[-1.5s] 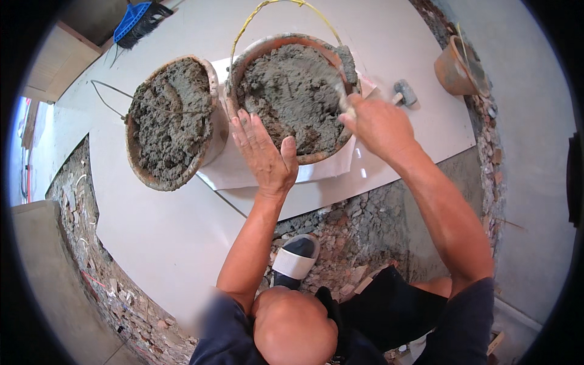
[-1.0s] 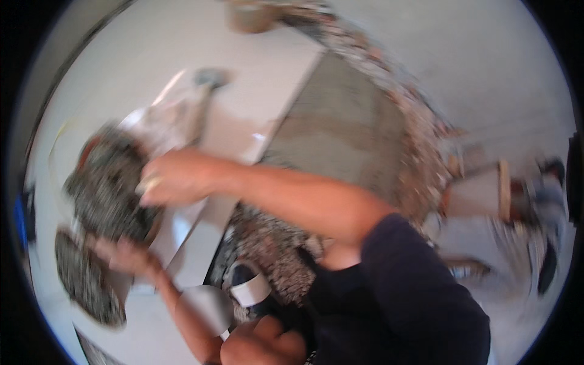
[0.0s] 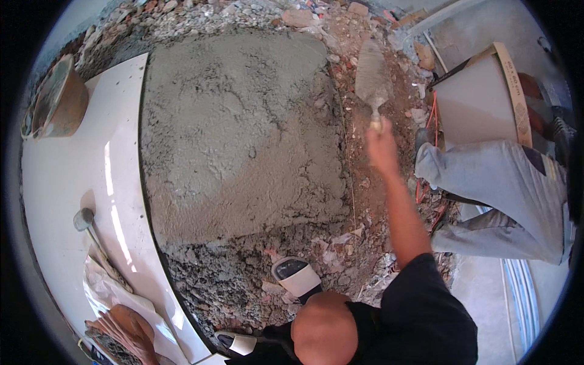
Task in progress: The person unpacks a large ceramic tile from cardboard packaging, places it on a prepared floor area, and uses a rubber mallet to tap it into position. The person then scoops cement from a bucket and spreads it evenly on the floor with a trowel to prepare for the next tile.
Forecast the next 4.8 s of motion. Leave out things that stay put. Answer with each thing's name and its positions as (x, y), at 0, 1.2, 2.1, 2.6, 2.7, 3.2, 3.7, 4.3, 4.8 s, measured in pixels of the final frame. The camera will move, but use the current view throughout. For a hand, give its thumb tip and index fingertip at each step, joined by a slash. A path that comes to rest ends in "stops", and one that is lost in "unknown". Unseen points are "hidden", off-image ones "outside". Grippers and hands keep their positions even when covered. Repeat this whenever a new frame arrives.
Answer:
pointed steel trowel with wooden handle: (373, 89) (338, 140) (351, 111) (347, 139) (351, 155) (323, 129) (347, 128) (334, 210) (330, 187)
left hand: (126, 320)/(104, 312) (147, 346)/(128, 339) (151, 353)/(128, 348) (160, 362)/(138, 357) (156, 360)/(138, 355) (150, 363)/(136, 357) (137, 356)/(125, 352) (137, 350)/(127, 345) (139, 354)/(129, 349)
right hand: (369, 127)/(380, 118) (361, 144)/(368, 142) (369, 114)/(369, 124) (369, 139)/(371, 145) (374, 154)/(376, 157) (343, 126)/(352, 131) (367, 142)/(371, 150) (358, 222)/(370, 213) (349, 190)/(353, 194)

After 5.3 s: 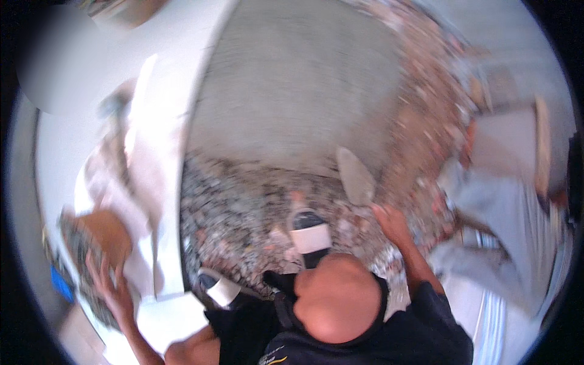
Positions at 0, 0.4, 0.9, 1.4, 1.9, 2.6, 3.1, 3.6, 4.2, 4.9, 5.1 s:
pointed steel trowel with wooden handle: (360, 184) (92, 228) (87, 247) (73, 255) (406, 183) (453, 187) (452, 177) (413, 149) (402, 208) (101, 272) (87, 263)
left hand: (116, 272)/(103, 257) (120, 289)/(109, 295) (120, 270)/(107, 280) (115, 288)/(102, 290) (202, 255)/(198, 231) (376, 224)/(370, 224) (374, 226)/(368, 229) (368, 224)/(365, 228) (369, 225)/(364, 225) (142, 301)/(135, 295) (130, 296)/(122, 298)
right hand: (373, 205)/(380, 207) (118, 228)/(113, 202) (95, 251)/(92, 234) (86, 267)/(97, 233) (417, 219)/(413, 214) (438, 217)/(439, 208) (435, 200)/(439, 194) (416, 173)/(415, 171) (406, 234)/(411, 229) (113, 259)/(102, 245) (90, 254)/(81, 242)

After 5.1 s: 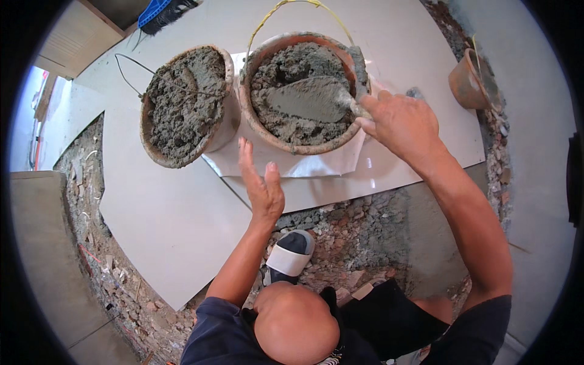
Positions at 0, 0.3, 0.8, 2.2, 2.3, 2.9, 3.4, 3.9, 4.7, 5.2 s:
pointed steel trowel with wooden handle: (327, 100) (332, 96) (316, 126) (408, 356) (407, 354) (385, 312) (418, 303) (416, 303) (452, 265) (430, 247)
left hand: (273, 165)/(248, 144) (301, 147)/(266, 121) (302, 150)/(265, 121) (368, 327)/(358, 324) (371, 324)/(357, 325) (380, 316)/(361, 329) (376, 322)/(358, 331) (374, 322)/(363, 317) (343, 217)/(333, 200) (308, 192)/(299, 183)
right hand: (365, 124)/(373, 110) (361, 123)/(375, 117) (333, 138)/(343, 135) (395, 363)/(393, 363) (391, 358)/(393, 360) (377, 327)/(369, 329) (412, 319)/(411, 324) (414, 321)/(414, 323) (452, 276)/(444, 283) (436, 273)/(439, 270)

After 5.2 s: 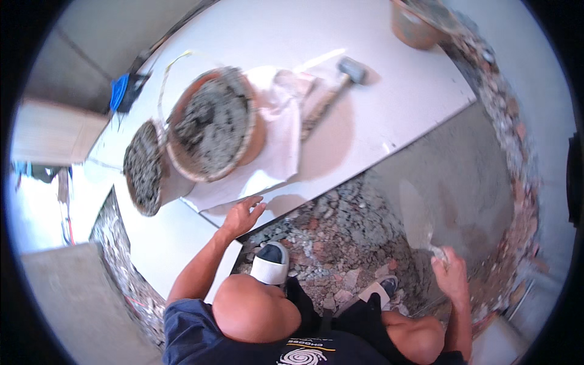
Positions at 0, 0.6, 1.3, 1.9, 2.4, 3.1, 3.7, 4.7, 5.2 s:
pointed steel trowel with wooden handle: (420, 228) (214, 95) (228, 102) (229, 139) (227, 138) (447, 234) (473, 200) (492, 165) (480, 201)
left hand: (263, 206)/(259, 200) (233, 202)/(234, 196) (213, 188)/(189, 176) (230, 179)/(197, 162) (214, 364)/(192, 327) (266, 308)/(267, 264) (345, 145)/(344, 122) unknown
right hand: (433, 259)/(440, 253) (241, 110)/(241, 102) (245, 113)/(263, 99) (234, 144)/(253, 138) (246, 144)/(258, 144) (443, 262)/(442, 258) (483, 219)/(486, 221) (490, 172)/(490, 181) (479, 221)/(482, 228)

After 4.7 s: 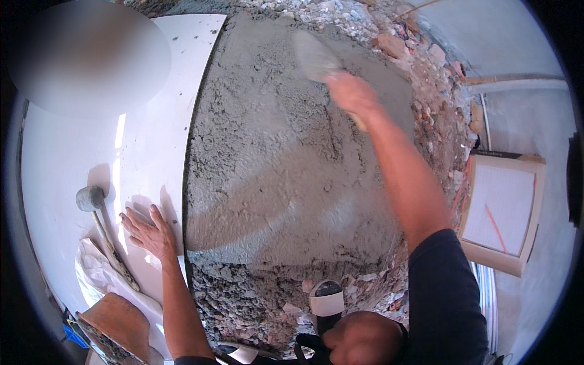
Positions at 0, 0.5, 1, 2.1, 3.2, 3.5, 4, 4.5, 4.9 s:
pointed steel trowel with wooden handle: (321, 66) (342, 126) (379, 94) (323, 170) (111, 355) (132, 361) (133, 352) outside (215, 351)
right hand: (325, 78)/(336, 83) (362, 151)/(374, 150) (380, 109)/(387, 113) (338, 192)/(339, 196) (119, 358)/(113, 352) outside/(126, 353) (143, 361)/(140, 348) outside outside/(263, 355)

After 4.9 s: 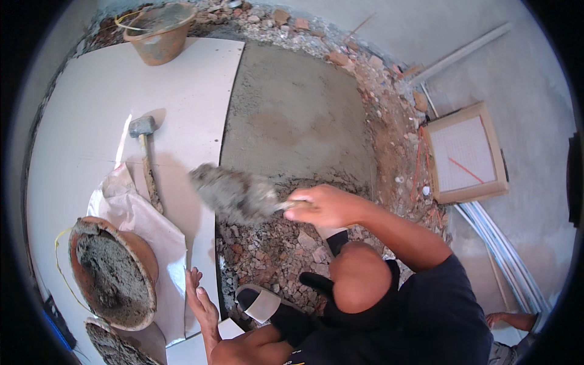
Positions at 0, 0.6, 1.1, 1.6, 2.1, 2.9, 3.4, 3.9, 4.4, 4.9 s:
pointed steel trowel with wooden handle: (251, 200) (354, 120) (330, 106) (332, 81) (348, 84) (332, 143) (340, 157) (329, 170) (181, 169) (107, 257)
left hand: (198, 289)/(186, 273) (211, 299)/(201, 291) (213, 320)/(208, 323) (219, 328)/(217, 333) (217, 325)/(216, 331) (215, 323)/(217, 327) (212, 315)/(213, 317) (216, 305)/(215, 303) (183, 325)/(172, 325) (160, 301)/(134, 310)
right hand: (288, 217)/(294, 211) (354, 143)/(359, 142) (347, 111)/(353, 111) (332, 84)/(334, 92) (349, 90)/(351, 94) (347, 143)/(350, 152) (356, 160)/(359, 171) (343, 176)/(348, 186) (231, 164)/(228, 145) (124, 258)/(120, 245)

